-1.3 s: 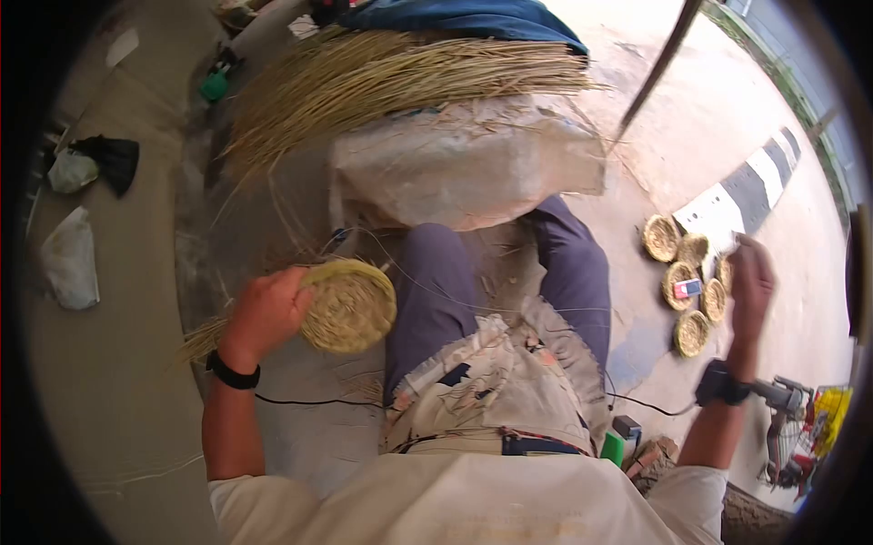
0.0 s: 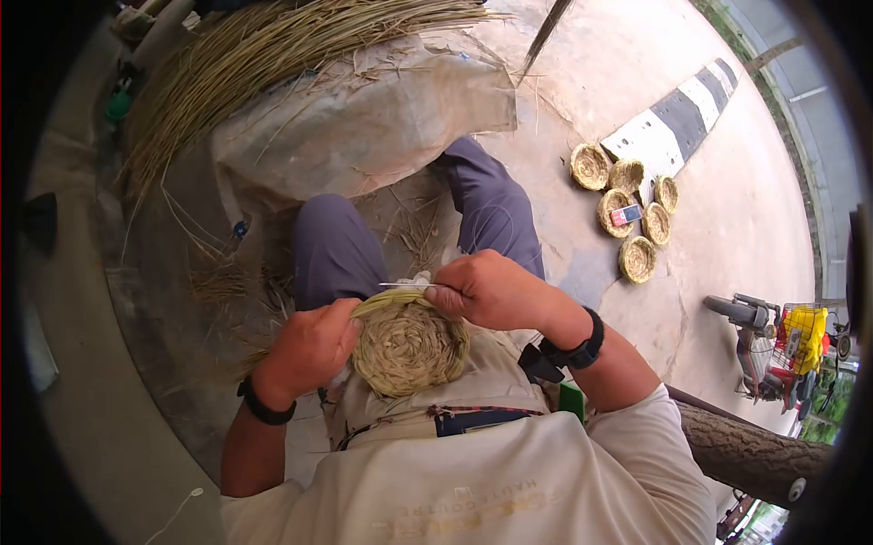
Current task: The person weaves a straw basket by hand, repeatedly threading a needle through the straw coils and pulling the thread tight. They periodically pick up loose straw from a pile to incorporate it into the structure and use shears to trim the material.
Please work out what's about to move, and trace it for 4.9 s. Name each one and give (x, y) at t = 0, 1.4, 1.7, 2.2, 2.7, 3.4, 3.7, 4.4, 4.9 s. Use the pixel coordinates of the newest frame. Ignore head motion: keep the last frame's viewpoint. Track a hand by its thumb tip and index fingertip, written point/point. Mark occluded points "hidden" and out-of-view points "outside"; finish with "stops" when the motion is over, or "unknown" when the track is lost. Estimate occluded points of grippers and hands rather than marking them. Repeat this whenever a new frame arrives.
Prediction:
partly woven straw basket: (409, 343) (297, 253) (325, 259) (373, 280) (379, 275) (403, 318) (407, 318) (180, 315) (384, 349)
metal needle with thread: (408, 283) (675, 197) (504, 282) (362, 294) (351, 286) hidden hidden hidden (371, 271)
left hand: (357, 325)/(358, 307) (252, 253)/(250, 250) (274, 260)/(271, 249) (322, 281)/(317, 264) (334, 286)/(326, 267) (374, 309)/(365, 310) (365, 316)/(364, 295) (147, 315)/(141, 315) (342, 325)/(352, 293)
right hand: (430, 292)/(454, 298) (687, 221)/(676, 208) (525, 290)/(512, 279) (389, 318)/(388, 307) (373, 301)/(384, 304) (363, 240)/(368, 230) (384, 217)/(361, 210) (760, 213)/(757, 201) (400, 292)/(386, 275)

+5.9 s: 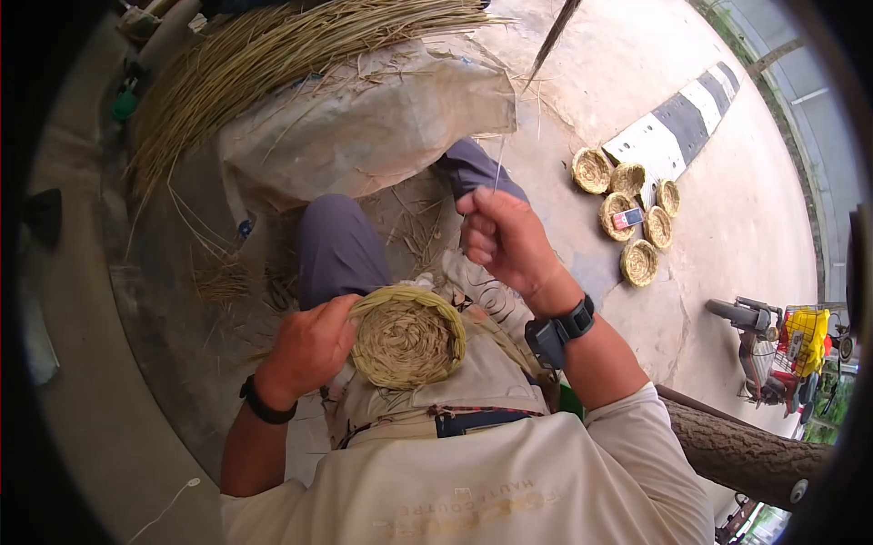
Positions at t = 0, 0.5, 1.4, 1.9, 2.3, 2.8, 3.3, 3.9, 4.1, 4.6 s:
partly woven straw basket: (406, 337) (399, 320) (265, 253) (286, 257) (367, 284) (389, 273) (381, 287) (411, 323) (322, 287) (199, 313)
metal needle with thread: (498, 166) (339, 417) (671, 194) (536, 233) (351, 291) (351, 279) (325, 238) hidden hidden hidden
left hand: (355, 324)/(357, 297) (353, 322)/(356, 292) (222, 253)/(221, 249) (239, 258)/(237, 249) (316, 284)/(310, 265) (341, 297)/(333, 270) (349, 300)/(346, 267) (364, 315)/(372, 289) (281, 282)/(279, 258) (165, 309)/(161, 299)
right hand: (481, 187)/(464, 210) (365, 412)/(364, 408) (684, 222)/(676, 209) (587, 254)/(572, 241) (381, 319)/(381, 305) (372, 303)/(378, 300) (396, 310)/(411, 308) (380, 239)/(369, 232) (647, 150)/(618, 127) (755, 217)/(751, 207)

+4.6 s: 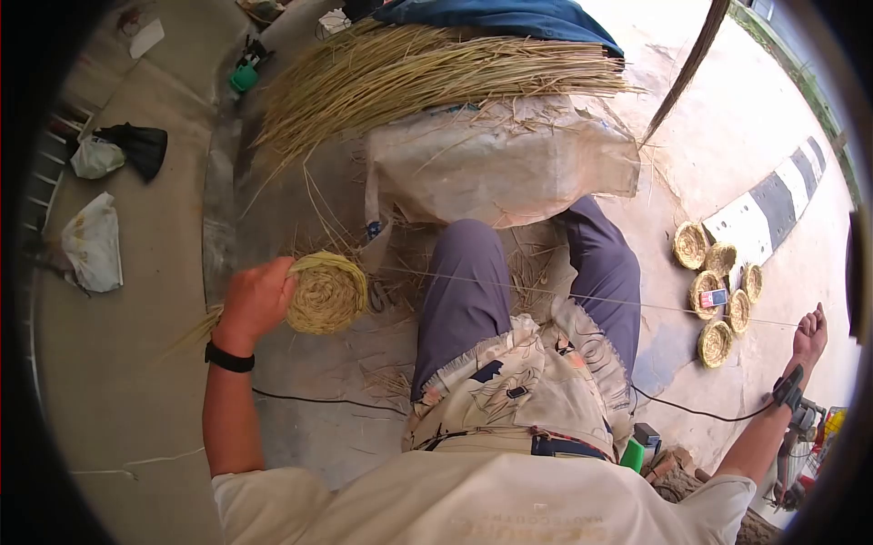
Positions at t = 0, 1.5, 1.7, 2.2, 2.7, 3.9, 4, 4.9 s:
partly woven straw basket: (325, 292) (525, 362) (534, 363) (537, 346) (479, 305) (522, 310) (525, 303) (530, 337)
metal needle with thread: hidden (549, 310) (528, 341) (460, 429) hidden (507, 321) (505, 316) hidden
left hand: (290, 277)/(287, 266) (481, 341)/(493, 318) (497, 338)/(505, 318) (501, 339)/(510, 306) (446, 283)/(443, 279) (482, 300)/(480, 284) (484, 301)/(482, 284) (503, 326)/(502, 314)
right hand: (821, 310)/(819, 299) (565, 325)/(578, 335) (606, 283)/(597, 303) (487, 423)/(474, 413) (722, 306)/(711, 296) (522, 345)/(524, 337) (516, 340)/(517, 329) (557, 304)/(561, 300)

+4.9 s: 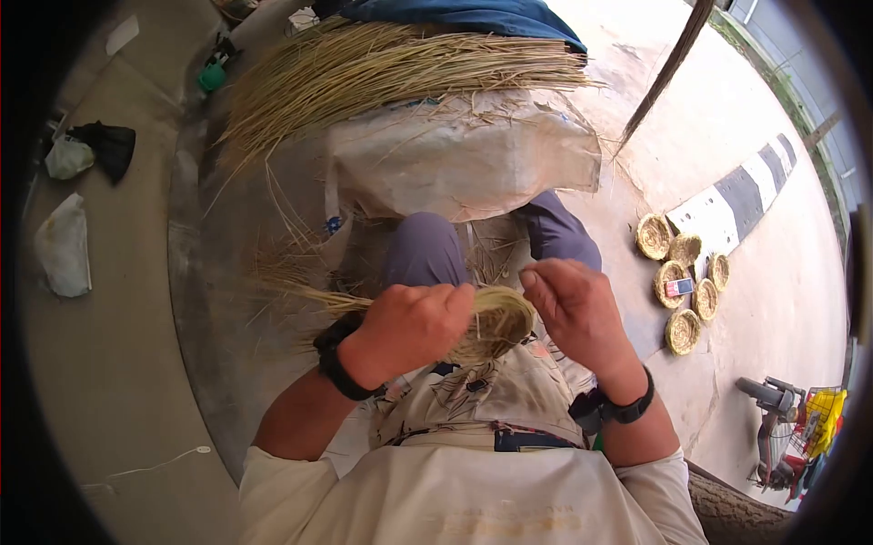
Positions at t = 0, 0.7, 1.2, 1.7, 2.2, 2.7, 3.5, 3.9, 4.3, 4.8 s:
partly woven straw basket: (488, 324) (475, 322) (331, 286) (342, 300) (514, 351) (505, 346) (515, 351) (522, 351) (512, 351) (511, 345)
metal needle with thread: hidden hidden (799, 276) (722, 264) (540, 248) (538, 270) (536, 298) (599, 216) (499, 313) (497, 299)
left hand: (460, 314)/(459, 301) (436, 305)/(442, 284) (294, 268)/(290, 257) (308, 280)/(303, 273) (480, 324)/(509, 288) (471, 319)/(504, 294) (480, 323)/(516, 302) (494, 322)/(528, 302) (482, 322)/(500, 274) (453, 146)/(459, 126)
right hand: (513, 289)/(518, 285) (645, 217)/(615, 193) (788, 285)/(785, 269) (781, 276)/(779, 262) (574, 274)/(555, 265) (750, 273)/(747, 273) (546, 321)/(531, 315) (582, 236)/(555, 252) (511, 319)/(510, 288) (511, 308)/(518, 298)

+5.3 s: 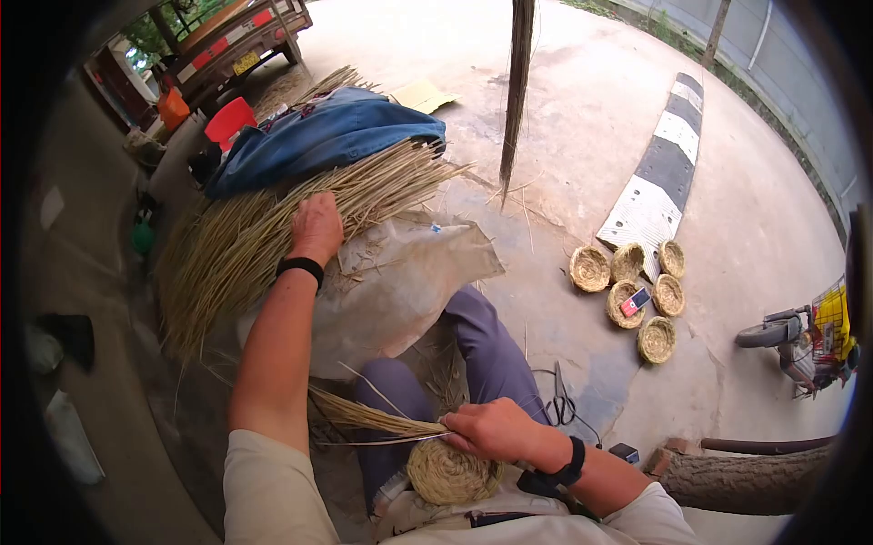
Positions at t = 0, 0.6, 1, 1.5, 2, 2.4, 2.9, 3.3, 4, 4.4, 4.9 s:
partly woven straw basket: (452, 467) (456, 464) (455, 465) (419, 466) (406, 471) stops
metal needle with thread: (428, 436) (433, 432) (433, 430) hidden hidden hidden hidden (410, 486) stops
small bunch of straw stalks: hidden (326, 196) (316, 223) (337, 359) (370, 445) (365, 438) (369, 448) (379, 458) (367, 474) stops
left hand: (336, 214)/(330, 208) (324, 210)/(316, 199) (318, 242)/(312, 226) (277, 396)/(261, 365) (350, 474)/(345, 461) (346, 465)/(339, 453) (354, 473)/(346, 460) (361, 479)/(351, 461) (371, 483)/(350, 446) (361, 481)/(355, 468) (357, 477)/(359, 464)
right hand: (447, 437)/(455, 429) (452, 435)/(460, 426) (452, 435)/(463, 428) (420, 433)/(423, 419) (424, 428)/(419, 419) (443, 479)/(449, 476) (418, 470)/(423, 462) (457, 400)/(439, 380) (421, 437)/(434, 437) (423, 432)/(446, 437) (423, 444)/(452, 449)

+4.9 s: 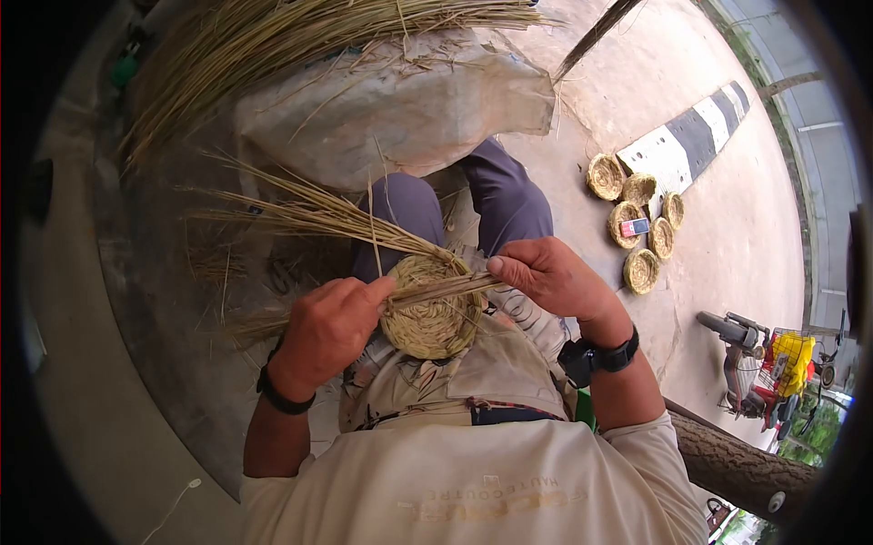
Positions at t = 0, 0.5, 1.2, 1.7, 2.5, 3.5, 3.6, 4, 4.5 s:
partly woven straw basket: (431, 307) (431, 307) (431, 307) (429, 305) (429, 305) (431, 309) (430, 310) (473, 316) (476, 323)
small bunch of straw stalks: (387, 300) (401, 297) (420, 301) (354, 330) (331, 321) (325, 301) (325, 302) (335, 245) (346, 263)
left hand: (372, 306)/(387, 283) (386, 303)/(403, 283) (410, 298)/(413, 290) (456, 315)/(450, 282) (436, 329)/(451, 282) (371, 292)/(378, 275) (376, 291)/(385, 267) (427, 311)/(428, 276) (428, 311)/(433, 277)
right hand: (489, 264)/(510, 281) (479, 272)/(497, 285) (465, 278)/(481, 287) (459, 282)/(465, 296) (455, 319)/(466, 307) (448, 258)/(444, 242) (432, 256)/(432, 241) (448, 259)/(449, 245) (451, 256)/(455, 254)

